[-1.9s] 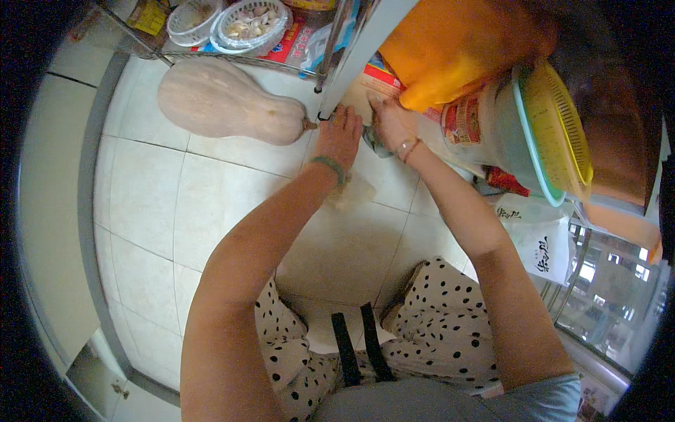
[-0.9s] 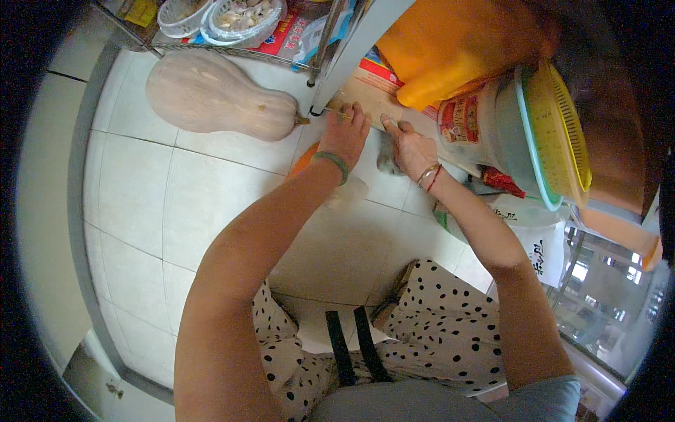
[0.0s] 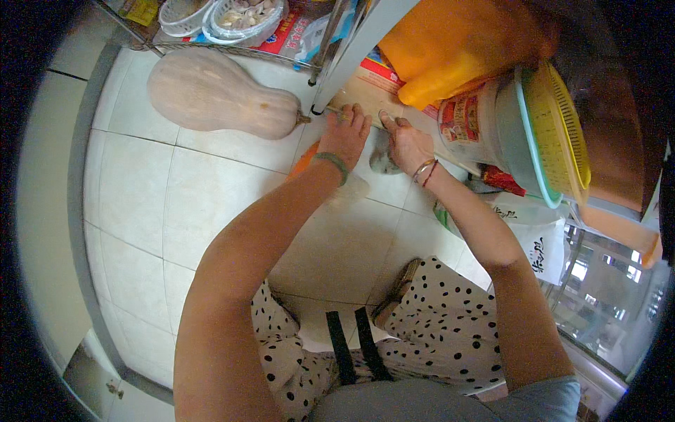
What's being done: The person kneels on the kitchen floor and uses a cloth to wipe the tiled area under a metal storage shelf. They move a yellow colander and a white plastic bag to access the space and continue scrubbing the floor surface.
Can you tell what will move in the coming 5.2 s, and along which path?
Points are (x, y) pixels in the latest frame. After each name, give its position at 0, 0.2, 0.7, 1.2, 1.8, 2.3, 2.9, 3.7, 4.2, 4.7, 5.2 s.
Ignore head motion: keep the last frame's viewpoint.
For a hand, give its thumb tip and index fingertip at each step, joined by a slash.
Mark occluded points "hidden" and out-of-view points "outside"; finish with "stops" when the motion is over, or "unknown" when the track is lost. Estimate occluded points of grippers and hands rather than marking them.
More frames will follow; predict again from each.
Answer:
pale green cleaning cloth: (383, 158) (388, 146) (385, 142) (383, 143) (375, 141) (372, 146) (411, 155) (395, 149) (396, 171) (432, 177) (401, 154)
left hand: (358, 135)/(367, 116) (361, 134)/(370, 115) (360, 135)/(370, 117) (360, 137)/(369, 118) (356, 135)/(365, 114) (354, 136)/(361, 116) (390, 166)/(380, 149) (380, 152)/(379, 112) (399, 145)/(388, 139) (357, 112)/(371, 98) (362, 106)/(368, 101)
right hand: (395, 137)/(385, 117) (395, 118)/(386, 98) (394, 116)/(385, 97) (391, 117)/(385, 98) (386, 124)/(376, 104) (377, 125)/(369, 105) (446, 147)/(443, 141) (434, 152)/(436, 145) (429, 180)/(431, 182) (451, 140)/(433, 143) (399, 137)/(406, 124)

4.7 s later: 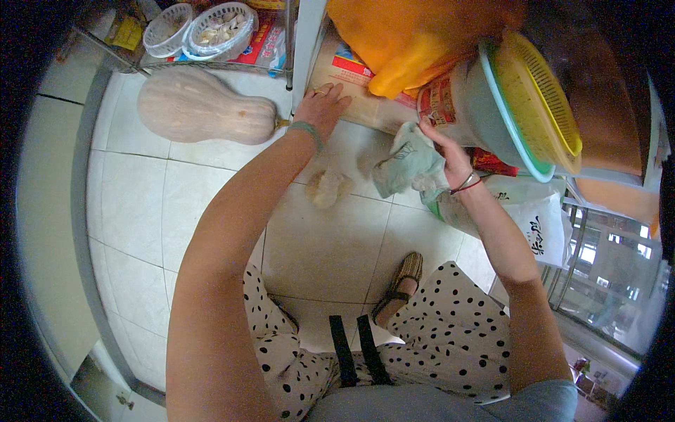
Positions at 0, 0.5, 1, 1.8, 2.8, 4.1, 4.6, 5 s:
pale green cleaning cloth: (410, 165) (381, 147) (377, 147) (378, 144) (384, 139) (370, 122) (362, 112) (367, 134)
left hand: (333, 112)/(346, 97) (338, 105)/(344, 100) (339, 106)/(340, 102) (344, 90)/(342, 81) (351, 89)/(365, 72) (344, 73)/(352, 53) (353, 79)/(359, 57) (348, 75)/(351, 69)
right hand: (425, 125)/(408, 131) (377, 131)/(383, 118) (375, 123)/(376, 113) (377, 119)/(387, 107) (384, 110)/(390, 101) (378, 116)/(380, 111) (368, 100)/(363, 89) (380, 129)/(373, 122)

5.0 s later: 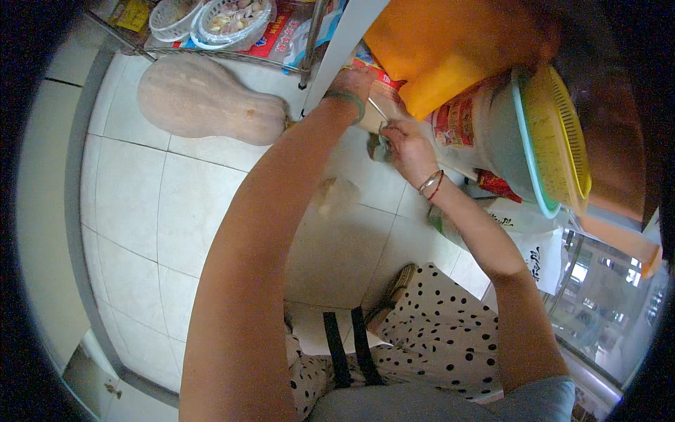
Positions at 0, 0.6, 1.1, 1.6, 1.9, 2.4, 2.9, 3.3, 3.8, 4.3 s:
pale green cleaning cloth: (380, 145) (370, 135) (369, 137) (433, 184) (397, 141) (394, 156) (402, 164) (386, 180) (387, 134) (382, 150)
left hand: (365, 80)/(369, 73) (363, 81)/(356, 79) (361, 92)/(365, 76) (348, 114)/(344, 108) (338, 124)/(348, 111) (374, 133)/(364, 136) (391, 140)/(392, 122) (408, 152)/(407, 153) (377, 130)/(390, 115) (379, 122)/(393, 122)
right hand: (393, 141)/(387, 133) (388, 127)/(373, 121) (382, 139)/(367, 130) (430, 166)/(433, 160) (404, 123)/(408, 119) (410, 144)/(405, 144) (414, 151)/(408, 142) (431, 158)/(421, 150) (430, 137)/(425, 117) (411, 151)/(403, 139)

